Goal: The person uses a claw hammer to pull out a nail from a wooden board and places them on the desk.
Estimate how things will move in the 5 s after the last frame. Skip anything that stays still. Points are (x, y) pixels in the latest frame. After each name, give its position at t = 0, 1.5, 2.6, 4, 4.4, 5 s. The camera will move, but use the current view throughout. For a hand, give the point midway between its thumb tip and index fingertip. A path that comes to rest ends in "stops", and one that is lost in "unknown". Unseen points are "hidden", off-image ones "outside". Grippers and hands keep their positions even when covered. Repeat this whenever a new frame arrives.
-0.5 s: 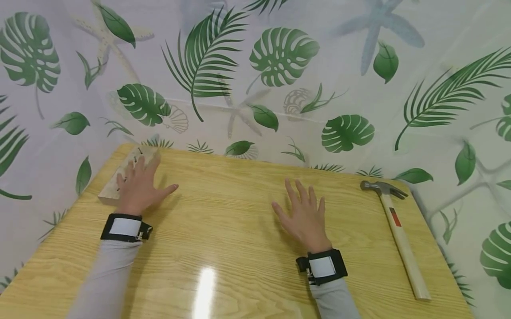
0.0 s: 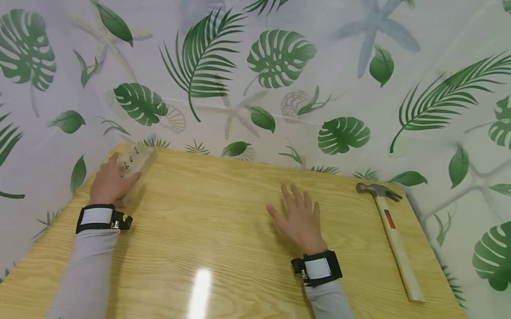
wooden board with nail holes: (125, 172) (218, 207) (260, 221) stops
small dark metal nail: hidden (212, 178) (249, 191) stops
left hand: (147, 162) (225, 190) (257, 205) (242, 190) (239, 190) (236, 186)

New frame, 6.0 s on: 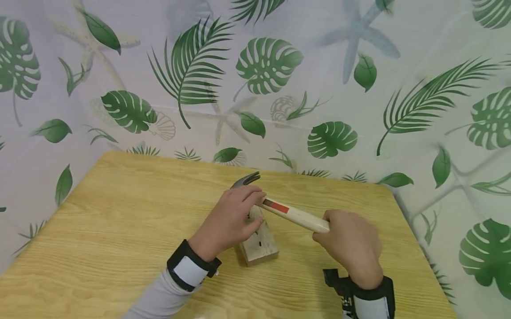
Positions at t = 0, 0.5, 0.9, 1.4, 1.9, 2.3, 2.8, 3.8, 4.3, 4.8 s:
claw hammer with wooden handle: (291, 214) (264, 223) (259, 213) (259, 199) (276, 217) (298, 230) (289, 227) (254, 177) (250, 173) (258, 186)
left hand: (271, 203) (259, 219) (254, 215) (260, 207) (276, 222) (259, 196) (240, 199) (237, 203) stops
right hand: (322, 229) (295, 232) (311, 192) (302, 180) (300, 196) (321, 203) (307, 200) (253, 143) (252, 137) (266, 151)

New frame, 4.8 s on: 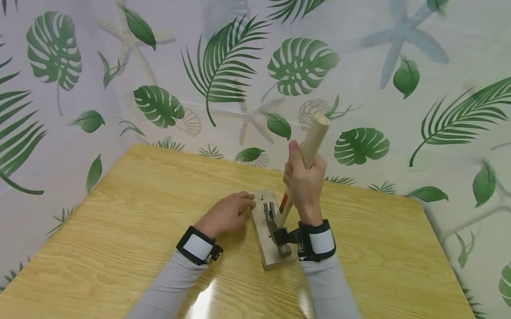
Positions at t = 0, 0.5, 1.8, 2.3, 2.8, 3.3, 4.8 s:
claw hammer with wooden handle: (291, 192) (297, 204) (325, 226) (322, 228) (320, 225) (314, 222) (300, 201)
small dark metal nail: hidden (273, 212) (277, 213) (273, 206) (204, 192) (187, 196) (183, 203)
left hand: (258, 204) (259, 204) (282, 216) (280, 203) (219, 191) (199, 198) (260, 202)
right hand: (296, 155) (305, 174) (350, 198) (348, 197) (340, 194) (326, 190) (307, 163)

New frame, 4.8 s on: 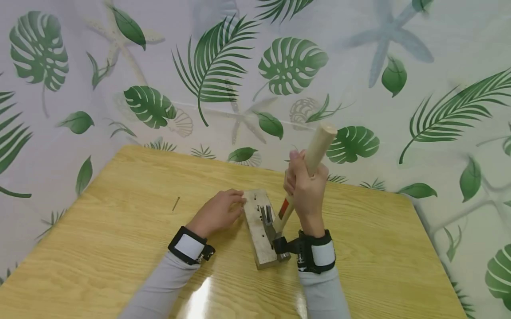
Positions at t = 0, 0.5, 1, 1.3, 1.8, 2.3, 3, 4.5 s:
claw hammer with wooden handle: (291, 198) (272, 174) (267, 170) (267, 167) (274, 179) (283, 196) (300, 213) (311, 221)
small dark metal nail: (259, 207) hidden hidden hidden (257, 202) (258, 201) (266, 206) (195, 198)
left hand: (254, 201) (253, 202) (253, 201) (252, 201) (252, 201) (252, 200) (261, 201) (208, 199)
right hand: (298, 161) (272, 138) (264, 133) (264, 131) (277, 144) (292, 165) (317, 188) (330, 188)

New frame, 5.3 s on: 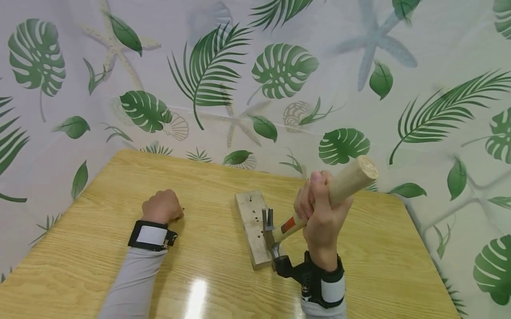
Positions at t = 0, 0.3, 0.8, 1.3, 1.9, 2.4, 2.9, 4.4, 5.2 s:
claw hammer with wooden handle: (301, 218) (300, 217) (290, 210) (283, 196) (268, 169) (263, 163) (271, 171) (298, 209) (320, 232)
small dark metal nail: (251, 199) (251, 199) (251, 199) (251, 199) hidden hidden (249, 194) (259, 198) (272, 222)
left hand: (192, 211) (193, 205) (243, 195) (249, 204) (247, 200) (246, 201) (247, 200) (257, 195) (274, 216)
right hand: (317, 185) (316, 185) (302, 188) (292, 164) (268, 135) (264, 127) (278, 138) (320, 191) (346, 205)

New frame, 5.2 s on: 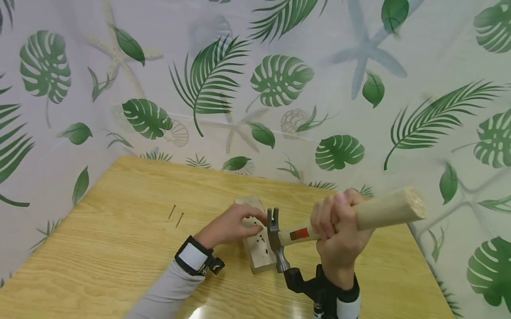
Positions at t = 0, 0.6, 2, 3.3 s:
claw hammer with wooden handle: (315, 230) (309, 229) (309, 227) (332, 238)
small dark metal nail: (270, 221) (264, 211) hidden (184, 196)
left hand: (272, 219) (269, 208) unknown
right hand: (340, 204) (330, 202) (326, 195) (333, 190)

